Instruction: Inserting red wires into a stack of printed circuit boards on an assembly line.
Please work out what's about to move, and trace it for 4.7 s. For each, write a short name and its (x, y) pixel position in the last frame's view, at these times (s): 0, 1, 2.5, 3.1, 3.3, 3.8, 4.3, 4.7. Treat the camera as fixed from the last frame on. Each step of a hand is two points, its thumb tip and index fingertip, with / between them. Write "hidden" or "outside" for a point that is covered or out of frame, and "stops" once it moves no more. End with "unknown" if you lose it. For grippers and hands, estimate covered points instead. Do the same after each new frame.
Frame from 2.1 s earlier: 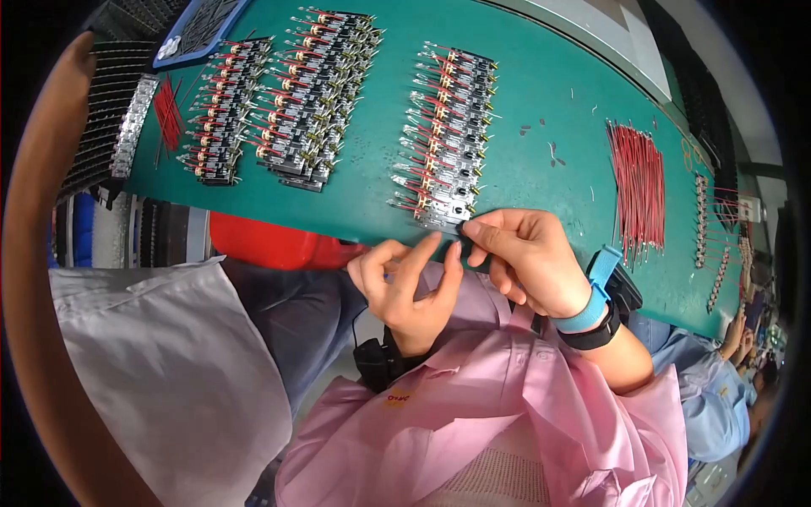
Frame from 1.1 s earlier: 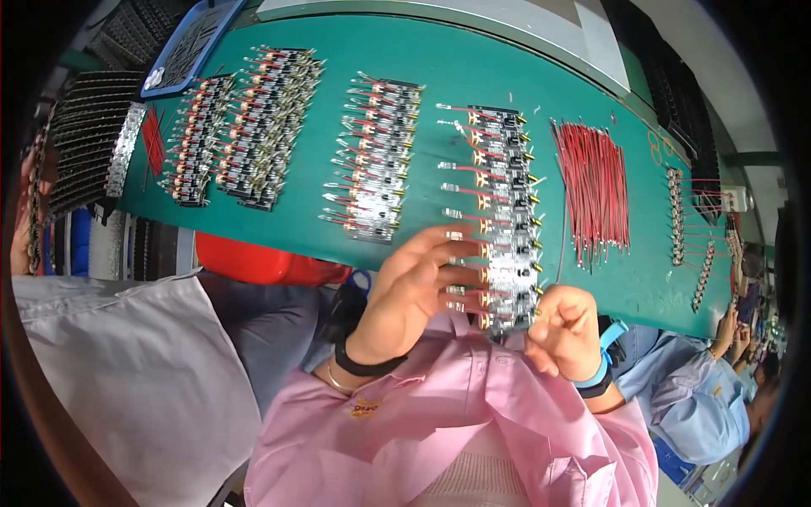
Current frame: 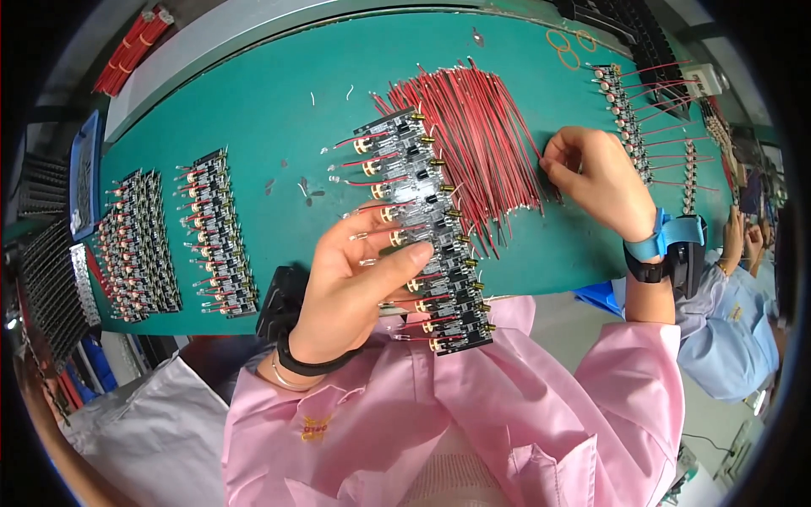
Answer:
black circuit board strip with LEDs: (426, 229) (451, 231) (466, 280) stops
red and black wire: (539, 147) (600, 122) (580, 186) (583, 194) (582, 196) (587, 212) (590, 212) (598, 230)
left hand: (418, 250)/(413, 204) (449, 244)/(445, 212) (465, 306)/(468, 262) (464, 306)/(465, 255) (467, 309)/(467, 254) (467, 307)/(468, 258) stops
right hand: (556, 162)/(560, 165) (561, 126)/(558, 118) (516, 201)/(526, 202) (513, 204)/(523, 209) (514, 204)/(521, 208) (509, 207)/(521, 208) (509, 210)/(524, 205) (506, 210)/(517, 204)

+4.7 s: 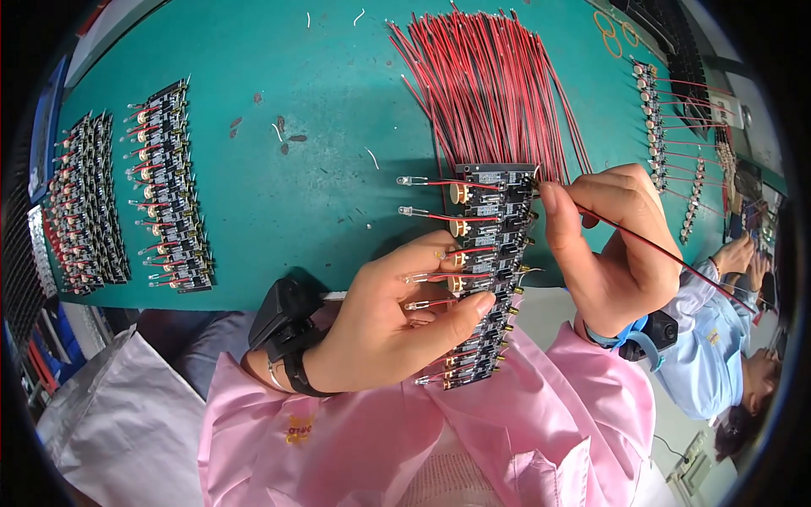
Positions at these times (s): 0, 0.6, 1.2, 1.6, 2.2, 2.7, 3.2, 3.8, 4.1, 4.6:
red and black wire: (656, 247) (653, 260) (644, 187) (641, 182) (639, 179) (640, 181) (638, 180) (644, 181) (645, 185) (647, 192)
red and black wire: hidden hidden (581, 120) (573, 109) (573, 127) (599, 138) (571, 125) (592, 131) (644, 149) (646, 196)
left hand: (484, 305)/(492, 249) (485, 307)/(496, 256) (481, 296)/(485, 246) (480, 296)/(483, 249) (478, 292)/(477, 247) (477, 294)/(477, 246) (476, 294)/(475, 246) (479, 293)/(478, 244) (486, 295)/(484, 245) (485, 297)/(486, 252)
right hand: (550, 195)/(573, 193) (552, 204)/(569, 200) (613, 151)/(610, 147) (595, 132)/(598, 133) (591, 155)/(586, 155) (602, 154)/(597, 153) (597, 189)/(602, 184) (606, 199)/(601, 183) (613, 201)/(593, 192) (585, 204)/(581, 196)

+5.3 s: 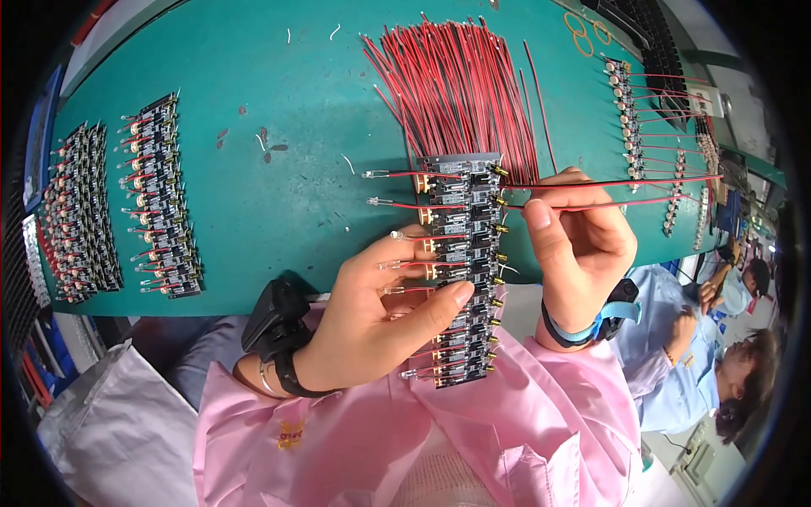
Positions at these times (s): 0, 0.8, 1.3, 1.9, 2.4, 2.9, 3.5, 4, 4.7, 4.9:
red and black wire: (603, 205) (608, 221) (608, 247) (612, 262) (621, 248) (620, 242) (601, 233) (621, 220) stops
red and black wire: (542, 108) (542, 108) (542, 108) (542, 108) (542, 108) (542, 108) (542, 108) (548, 125) (628, 154) (619, 170)
right hand: (520, 211)/(538, 199) (511, 220)/(533, 211) (509, 219)/(531, 216) (515, 217)/(537, 224) (518, 220)/(531, 218) (513, 224)/(527, 220) (534, 227)/(546, 208) (565, 143)/(570, 138) (590, 166)/(587, 156) (569, 182)/(572, 183)

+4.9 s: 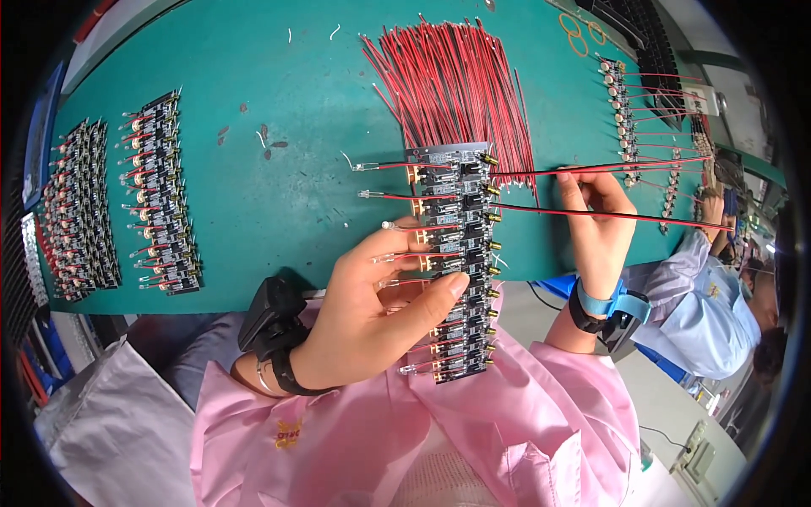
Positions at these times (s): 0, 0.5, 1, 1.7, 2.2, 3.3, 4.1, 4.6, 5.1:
red and black wire: (610, 169) (612, 167) (610, 169) (608, 171) (605, 173) (605, 154) (607, 155) (605, 150) (603, 144)
red and black wire: (618, 215) (622, 216) (621, 217) (618, 219) (608, 217) (615, 203) (617, 206) (617, 201) (617, 196)
red and black wire: (613, 166) (595, 239) (597, 240) (617, 252) (618, 257) (610, 239) (612, 243) (610, 238) (608, 234)
red and black wire: hidden hidden hidden hidden hidden (543, 115) (589, 129) (611, 156) (603, 244)
right hand: (564, 179)/(567, 180) (508, 238)/(524, 224) (508, 237)/(520, 225) (511, 240)/(524, 228) (518, 239)/(526, 232) (555, 147)/(555, 142) (586, 146)/(580, 139) (579, 167)/(582, 168) (507, 254)/(527, 242)

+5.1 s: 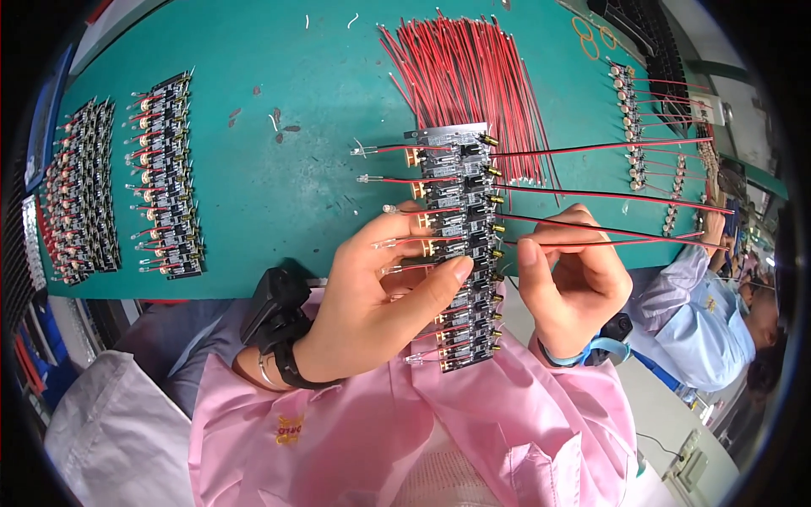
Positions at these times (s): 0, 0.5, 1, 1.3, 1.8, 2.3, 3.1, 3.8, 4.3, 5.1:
red and black wire: (612, 231) (615, 229) (614, 225) (613, 230) (622, 231) (622, 227) (619, 218) (618, 217) (612, 215) (611, 214)
red and black wire: (606, 243) (601, 232) (568, 226) (571, 193) hidden hidden (607, 249) (613, 277) (606, 298) (620, 283)
left hand: (462, 271)/(457, 225) (468, 268)/(461, 221) (452, 268)/(451, 226) (452, 267)/(451, 225) (456, 270)/(451, 225) (457, 267)/(451, 222) (464, 264)/(454, 213) (464, 262)/(456, 215) (465, 262)/(462, 217) (471, 258)/(466, 211)
right hand: (511, 250)/(530, 238) (507, 244)/(526, 234) (565, 240)/(570, 246) (623, 196)/(630, 196) (625, 200)/(625, 188) (599, 186)/(598, 181) (510, 237)/(525, 221) (508, 245)/(524, 234) (510, 242)/(526, 235) (507, 238)/(525, 233)

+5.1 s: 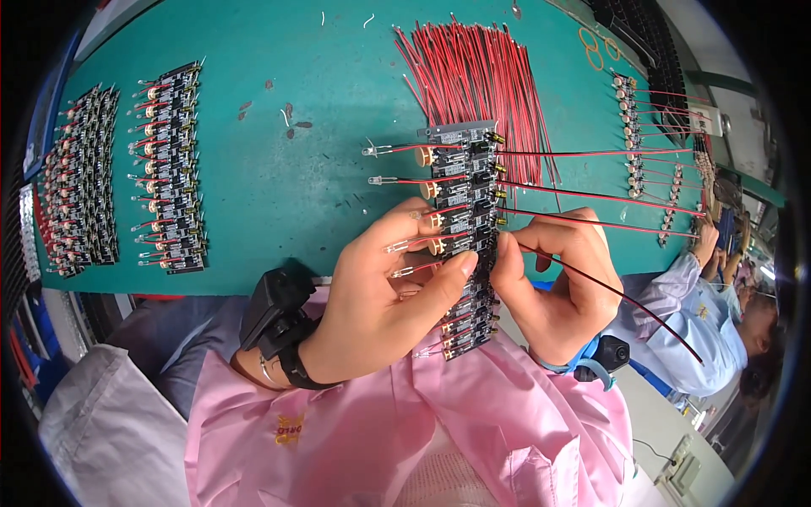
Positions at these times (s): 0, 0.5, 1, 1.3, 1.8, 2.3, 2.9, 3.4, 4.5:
black circuit board strip with LEDs: (469, 240) (469, 239) (459, 241) (456, 238) stops
red and black wire: (603, 153) (606, 159) (597, 152) (593, 142) (591, 133) stops
red and black wire: (611, 198) (614, 203) (607, 182) (604, 170) (603, 164) stops
red and black wire: (607, 224) (608, 229) (606, 209) (606, 199) (604, 193) stops
red and black wire: (613, 290) (612, 271) (605, 219) (607, 212) (611, 214) (611, 217) stops
red and black wire: (551, 152) (551, 152) (551, 152) (549, 151) (584, 156) (630, 166) (588, 236) (596, 255) (609, 275)
left hand: (472, 262)/(468, 216) (471, 262)/(468, 217) (463, 262)/(458, 222) (459, 256)/(455, 216) (455, 250)/(451, 214) (456, 250)/(455, 216) (459, 249)/(453, 210) stops
right hand: (505, 244)/(524, 240) (510, 239)/(525, 237) (544, 236)/(558, 224) (569, 173)/(575, 169) (589, 176)/(587, 168) (592, 209)/(585, 195) (504, 251)/(522, 233) (508, 252)/(527, 239) (505, 250)/(526, 247)

